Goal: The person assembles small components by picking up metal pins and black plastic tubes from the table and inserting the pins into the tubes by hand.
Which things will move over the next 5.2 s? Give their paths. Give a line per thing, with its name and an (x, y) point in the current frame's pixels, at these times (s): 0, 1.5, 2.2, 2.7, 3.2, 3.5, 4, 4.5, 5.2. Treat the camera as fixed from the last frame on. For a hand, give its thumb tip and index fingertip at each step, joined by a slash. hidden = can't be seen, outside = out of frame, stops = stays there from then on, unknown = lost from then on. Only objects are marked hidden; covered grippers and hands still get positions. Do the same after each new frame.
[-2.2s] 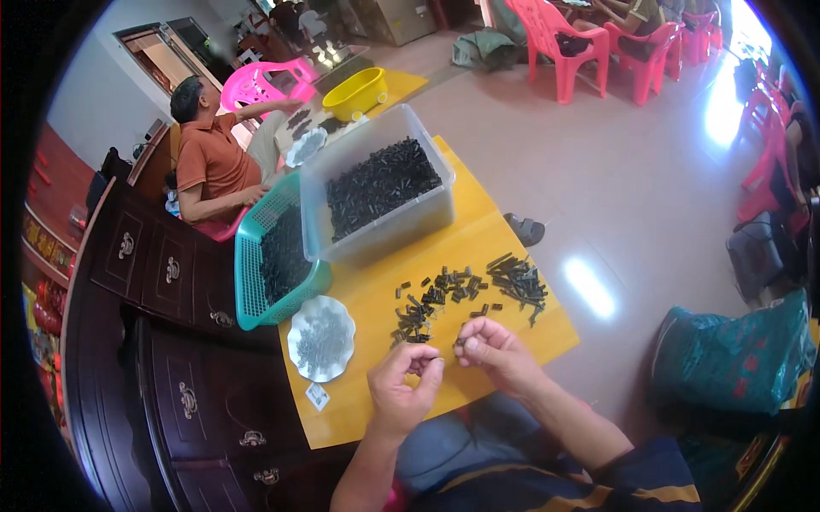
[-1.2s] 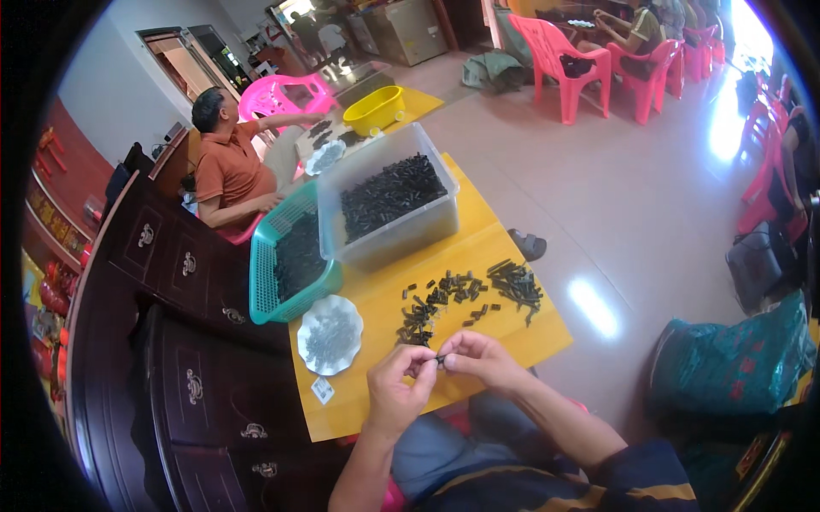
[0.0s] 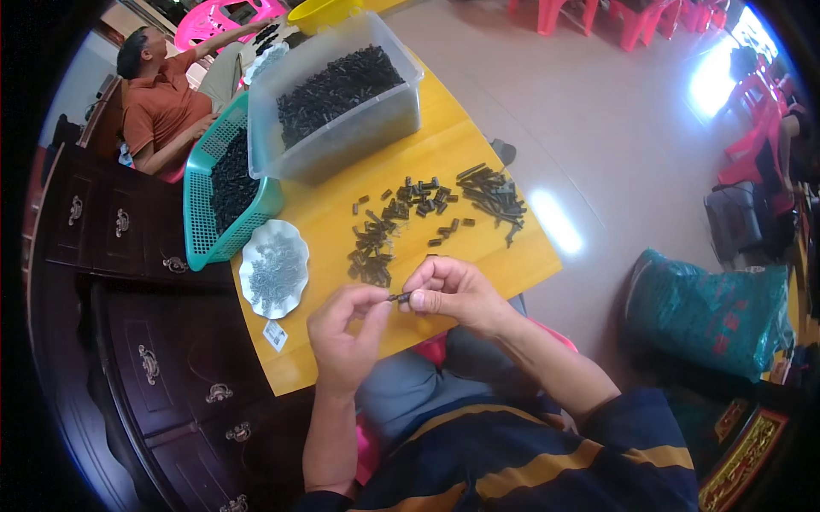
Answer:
left hand: (383, 303)/(380, 296) (398, 304)/(394, 280) (404, 296)/(402, 269) (408, 297)/(404, 276) (409, 296)/(409, 275) (415, 298)/(414, 276) (413, 311)/(407, 278) (400, 306)/(401, 298) (332, 276)/(334, 274)
right hand: (415, 296)/(409, 290) (412, 300)/(398, 292) (416, 285)/(401, 288) (417, 284)/(403, 291) (419, 285)/(406, 291) (419, 295)/(411, 300) (414, 294)/(403, 300) (411, 304)/(402, 316) (405, 315)/(395, 312)

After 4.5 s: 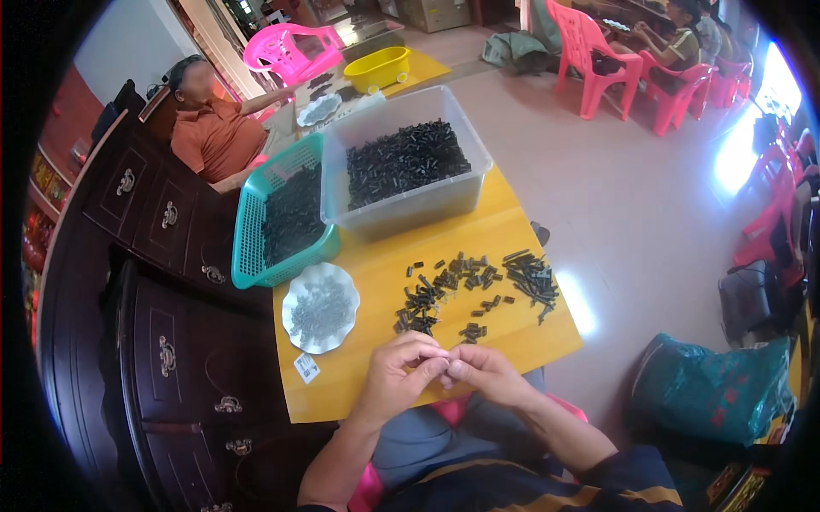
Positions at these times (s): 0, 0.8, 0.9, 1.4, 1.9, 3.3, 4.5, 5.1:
left hand: (445, 362)/(447, 356) (384, 326)/(385, 325) (321, 288)/(323, 288) (312, 317)/(311, 309) (325, 338)/(325, 336) (437, 329)/(438, 322) (657, 394)/(669, 374) (741, 353)/(740, 339)
right hand: (452, 362)/(441, 371) (444, 371)/(433, 367) (444, 375)/(433, 369) (444, 376)/(434, 371) (439, 382)/(431, 378) (434, 411)/(427, 406) (437, 399)/(430, 403) (449, 388)/(438, 389)

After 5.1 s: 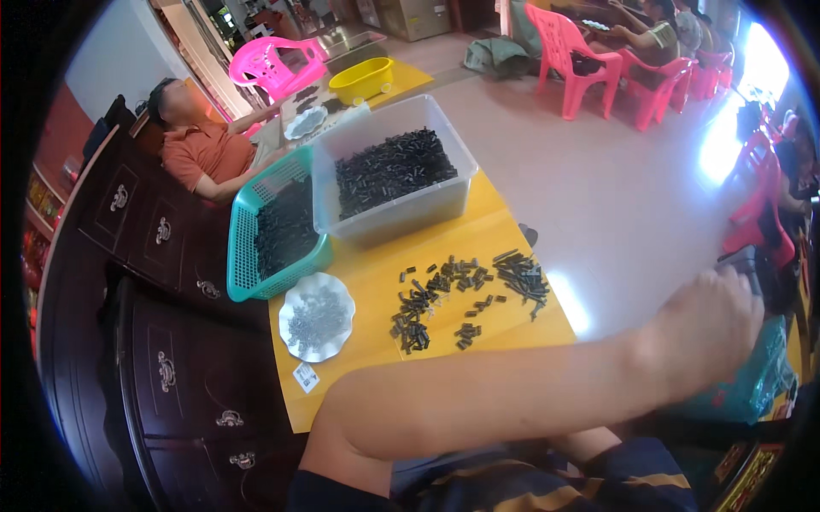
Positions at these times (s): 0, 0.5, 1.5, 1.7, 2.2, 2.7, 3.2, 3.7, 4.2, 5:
short black plastic tube: hidden hidden (437, 394) (447, 367) (483, 343) (451, 376) (448, 388) (449, 382) (450, 380) (448, 390)
small silver metal pin: hidden hidden (421, 380) (424, 379) (432, 378) (439, 377) (441, 388) (444, 380) (447, 377) hidden
left hand: (734, 331)/(731, 317) (534, 324)/(537, 315) (414, 377)/(418, 376) (404, 368)/(405, 368) (412, 374)/(413, 368) (434, 377)/(431, 364) (434, 390)/(430, 376) (436, 376)/(433, 358) (438, 377)/(441, 355) (447, 342)/(447, 329)
right hand: (448, 388)/(437, 389) (459, 358)/(450, 357) (443, 387)/(435, 393) (451, 366)/(450, 366) (488, 349)/(489, 342) (455, 380)/(453, 375) (452, 392)/(449, 387) (456, 387)/(452, 384) (456, 384)/(452, 383) (455, 393)/(445, 392)

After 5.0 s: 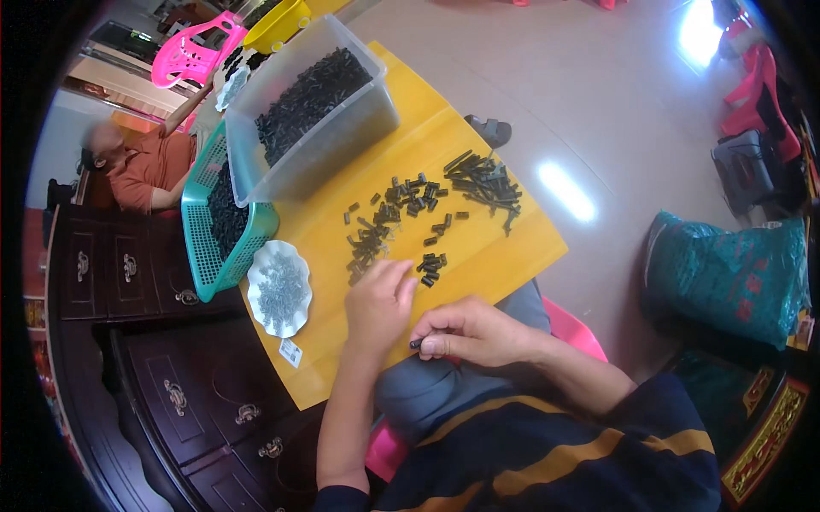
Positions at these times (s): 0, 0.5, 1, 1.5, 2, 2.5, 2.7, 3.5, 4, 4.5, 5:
short black plastic tube: (416, 343) (418, 335) (419, 330) (399, 397) (412, 451) (413, 464) (411, 462) (404, 464) (400, 465) hidden hidden
thin dark pin: hidden (406, 263) (369, 322) (373, 405) (398, 465) (401, 472) (403, 471) hidden hidden hidden hidden
left hand: (414, 281)/(409, 266) (405, 269)/(400, 266) (367, 328)/(363, 323) (370, 410)/(364, 404) (393, 472)/(385, 468) (389, 476)/(388, 480) (388, 476)/(387, 478) (394, 476)/(393, 478) (400, 481)/(384, 475) (401, 456)/(384, 453) (410, 460)/(396, 460)
right hand: (424, 346)/(415, 345) (425, 340)/(417, 338) (425, 333)/(419, 335) (408, 403)/(403, 399) (421, 457)/(414, 449) (424, 470)/(416, 462) (421, 468)/(414, 461) (416, 459)/(422, 446) (411, 457)/(404, 452) (399, 450)/(391, 447) (397, 449)/(392, 447)

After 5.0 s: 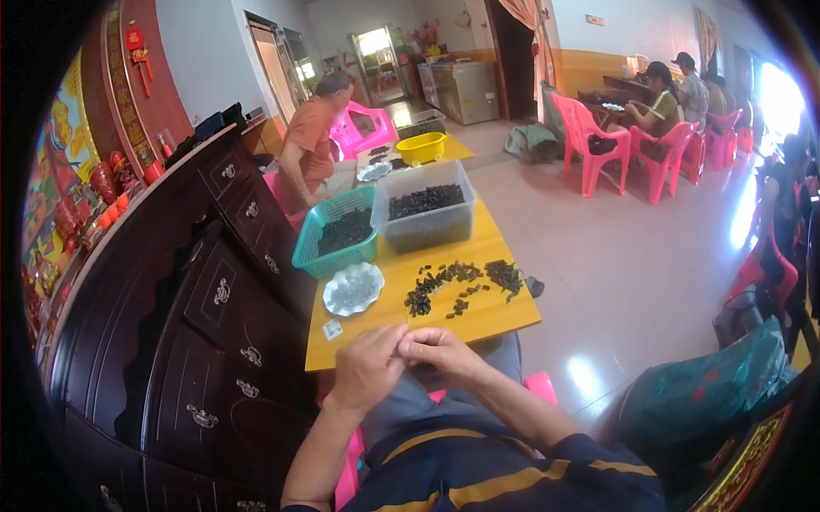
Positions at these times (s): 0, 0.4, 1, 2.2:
right hand: (402, 342)/(395, 350) (404, 339)/(400, 351) (408, 339)/(398, 346) (417, 335)/(399, 337)

